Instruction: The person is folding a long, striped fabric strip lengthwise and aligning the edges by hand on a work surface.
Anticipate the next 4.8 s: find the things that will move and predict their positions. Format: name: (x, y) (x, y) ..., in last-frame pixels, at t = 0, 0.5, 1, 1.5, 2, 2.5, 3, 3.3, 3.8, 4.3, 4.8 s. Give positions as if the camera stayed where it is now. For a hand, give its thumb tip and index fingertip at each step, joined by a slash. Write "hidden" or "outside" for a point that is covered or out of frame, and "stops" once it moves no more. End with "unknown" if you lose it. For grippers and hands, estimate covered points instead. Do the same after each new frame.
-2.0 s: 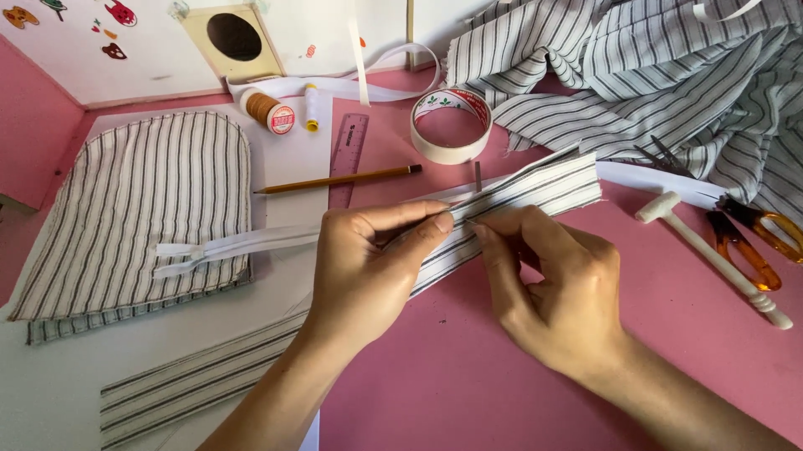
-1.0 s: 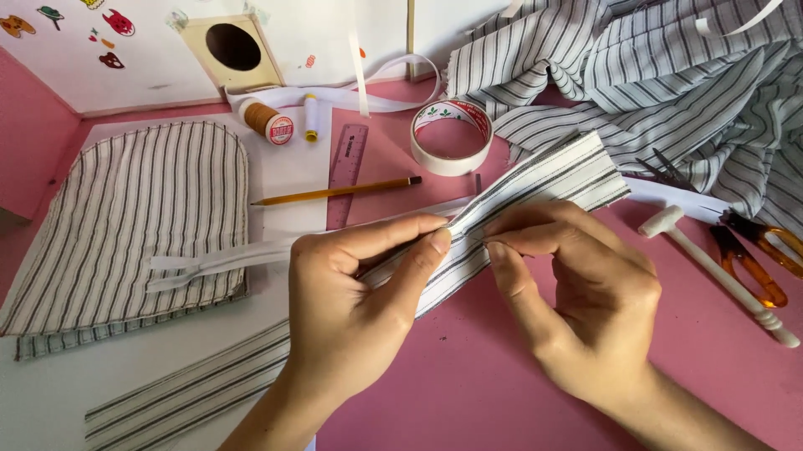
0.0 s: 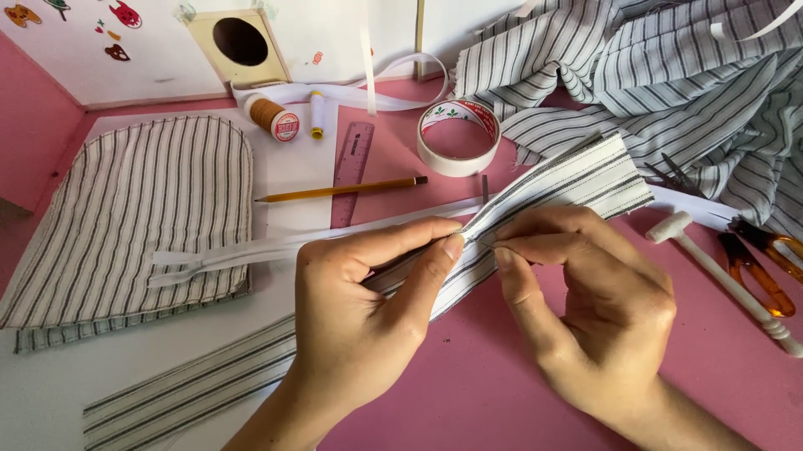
long striped fabric strip: (286, 348) (289, 350) (315, 345) (295, 367) (295, 378) (276, 382) (175, 427) (259, 382) (283, 332) (228, 352) (259, 364)
long striped fabric strip: hidden hidden hidden hidden hidden hidden (147, 420) (237, 371) (266, 315) (212, 332) hidden
thin metal needle: (486, 246) (487, 244) hidden hidden hidden hidden hidden hidden (496, 277) hidden hidden
left hand: (454, 238)/(465, 228) (455, 240)/(464, 226) (443, 258)/(467, 234) (443, 233)/(461, 218) (447, 243)/(454, 227) (437, 250)/(443, 231) (465, 365)/(524, 364) (505, 385)/(529, 403) (467, 295)/(465, 301) (413, 266)/(418, 265) (439, 285)/(451, 269)
right hand: (504, 250)/(504, 260) (506, 247)/(505, 257) (488, 247)/(472, 247) (475, 227)/(465, 222) (464, 239)/(452, 248) (500, 221)/(471, 222) (521, 351)/(516, 311) (522, 336)/(510, 333) (532, 320)/(509, 293) (520, 326)/(503, 313) (660, 314)/(711, 248)

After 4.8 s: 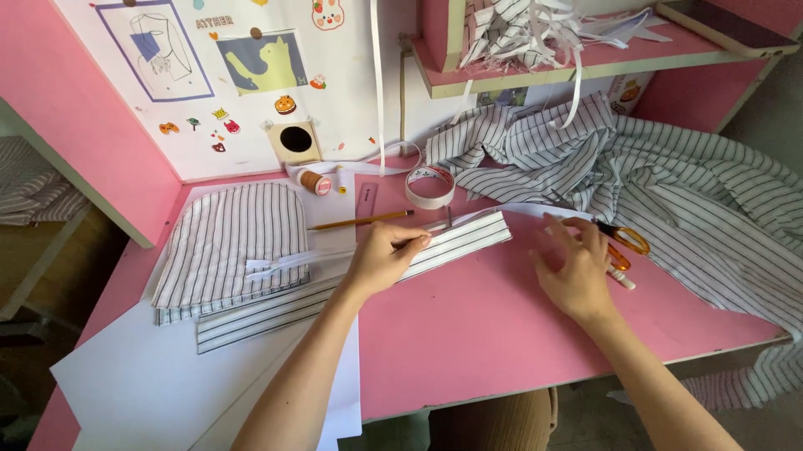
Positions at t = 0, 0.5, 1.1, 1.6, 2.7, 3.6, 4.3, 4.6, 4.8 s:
long striped fabric strip: (336, 291) (379, 296) (409, 291) (340, 363) (402, 347) (453, 385) (533, 376) (520, 382) (515, 394)
long striped fabric strip: hidden hidden hidden (342, 346) (500, 372) (459, 414) hidden hidden hidden
left hand: (426, 243)/(431, 236) (448, 266)/(452, 263) (440, 280)/(452, 251) (446, 295)/(453, 256) (435, 288)/(458, 286) (500, 347)/(526, 375) (544, 307)/(540, 297) (558, 333)/(570, 328) (571, 374)/(561, 368)
right hand: (536, 254)/(550, 218) (489, 250)/(487, 244) (529, 233)/(522, 224) (536, 264)/(537, 269) (605, 256)/(608, 253) (565, 252)/(577, 253) (572, 237)/(577, 243) (585, 262)/(551, 230) (591, 247)/(580, 264)

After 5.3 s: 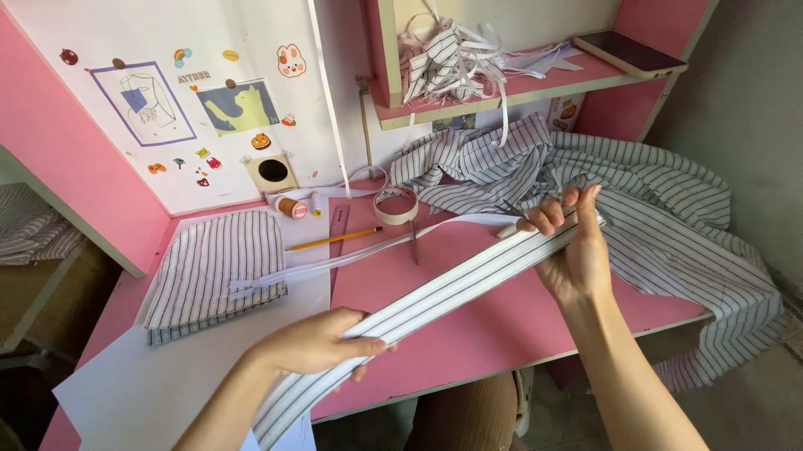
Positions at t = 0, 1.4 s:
long striped fabric strip: (401, 318) (334, 267)
left hand: (387, 347)/(390, 356) (215, 299)/(191, 267)
right hand: (595, 187)/(568, 203) (525, 247)/(518, 219)

